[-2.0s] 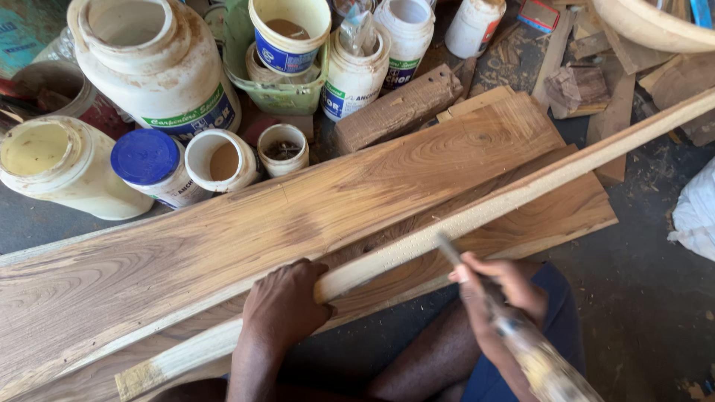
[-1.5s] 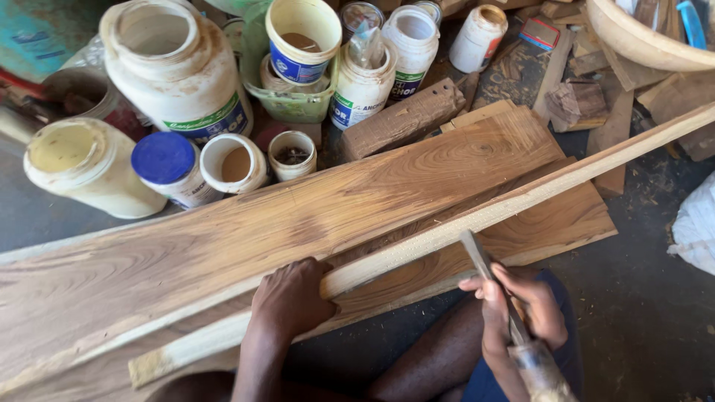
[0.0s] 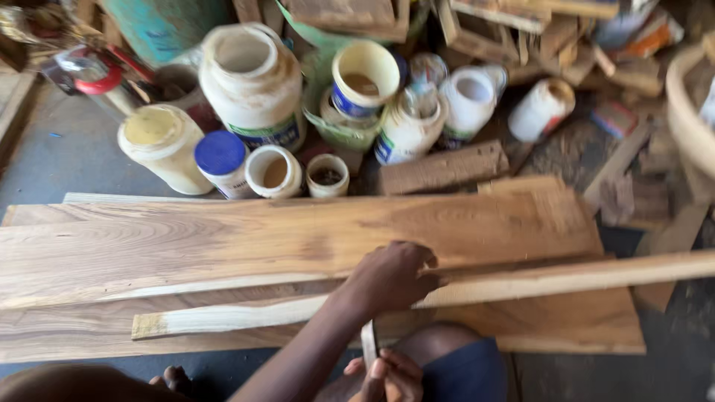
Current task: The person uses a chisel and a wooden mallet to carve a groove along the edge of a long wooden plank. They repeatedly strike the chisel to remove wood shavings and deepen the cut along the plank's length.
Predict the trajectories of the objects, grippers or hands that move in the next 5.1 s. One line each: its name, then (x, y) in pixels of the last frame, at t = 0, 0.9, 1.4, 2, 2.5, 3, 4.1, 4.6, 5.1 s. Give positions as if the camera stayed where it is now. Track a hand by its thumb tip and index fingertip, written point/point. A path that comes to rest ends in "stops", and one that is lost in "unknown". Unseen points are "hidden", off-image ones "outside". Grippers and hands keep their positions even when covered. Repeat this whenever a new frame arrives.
chisel with worn wooden handle: (371, 352) (447, 328) (475, 353) (478, 361) (484, 347) (486, 342) (471, 348) (499, 362) (479, 347)
long narrow pale-edged wooden plank: (430, 293) (463, 263) stops
left hand: (440, 280)/(431, 260) (509, 176)/(522, 135) (225, 237)/(254, 245) (246, 224)/(269, 231) (247, 224)/(271, 229) (244, 226)/(269, 230) (241, 220)/(266, 225) stops
right hand: (382, 359)/(386, 360) (451, 342)/(465, 343) (456, 318)/(464, 326) (451, 321)/(453, 314) (454, 310)/(457, 306) (458, 309)/(465, 295) (440, 305)/(447, 299) (479, 315)/(467, 297) (472, 309)/(470, 296)

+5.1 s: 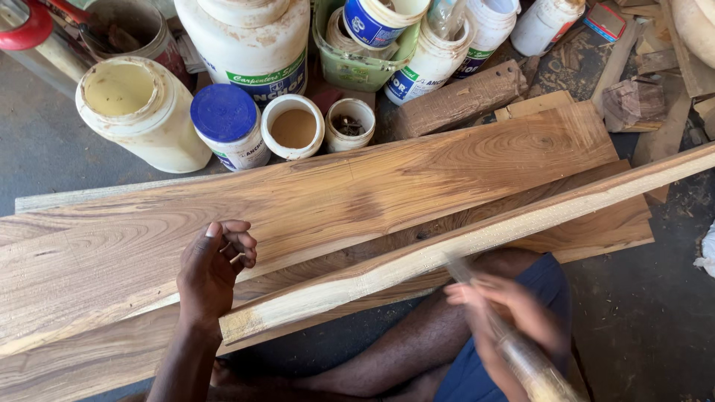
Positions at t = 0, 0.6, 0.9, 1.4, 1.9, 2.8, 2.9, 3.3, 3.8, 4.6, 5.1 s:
chisel with worn wooden handle: (508, 338) (516, 339) (508, 330) (529, 332) (495, 326) (533, 348) (504, 348) (518, 345) (539, 335) (552, 339) (506, 327)
right hand: (496, 298)/(490, 282) (487, 280)/(472, 263) (474, 299)/(472, 271) (505, 280)/(483, 256) (460, 293)/(462, 282) (519, 312)/(520, 272) (481, 310)/(481, 276) (477, 305)/(484, 287) (512, 298)/(517, 291) (530, 294)/(546, 282) (466, 278)/(473, 276)

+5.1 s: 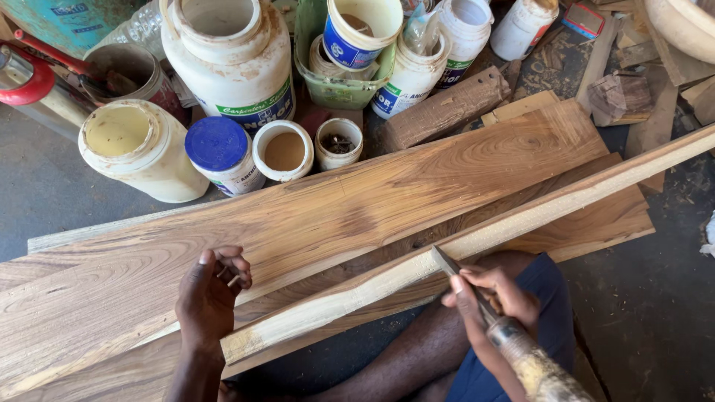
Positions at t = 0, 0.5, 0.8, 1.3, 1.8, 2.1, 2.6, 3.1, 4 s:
chisel with worn wooden handle: (499, 327) (516, 323) (511, 320) (546, 335) (507, 339) (530, 349) (535, 335) (558, 337) (510, 328)
right hand: (458, 282)/(465, 279) (474, 278)/(482, 271) (470, 274)/(476, 265) (526, 297)/(541, 286) (469, 298)/(477, 289) (499, 290)/(510, 283) (491, 288)/(499, 276) (534, 297)/(551, 290) (468, 281)/(483, 271)

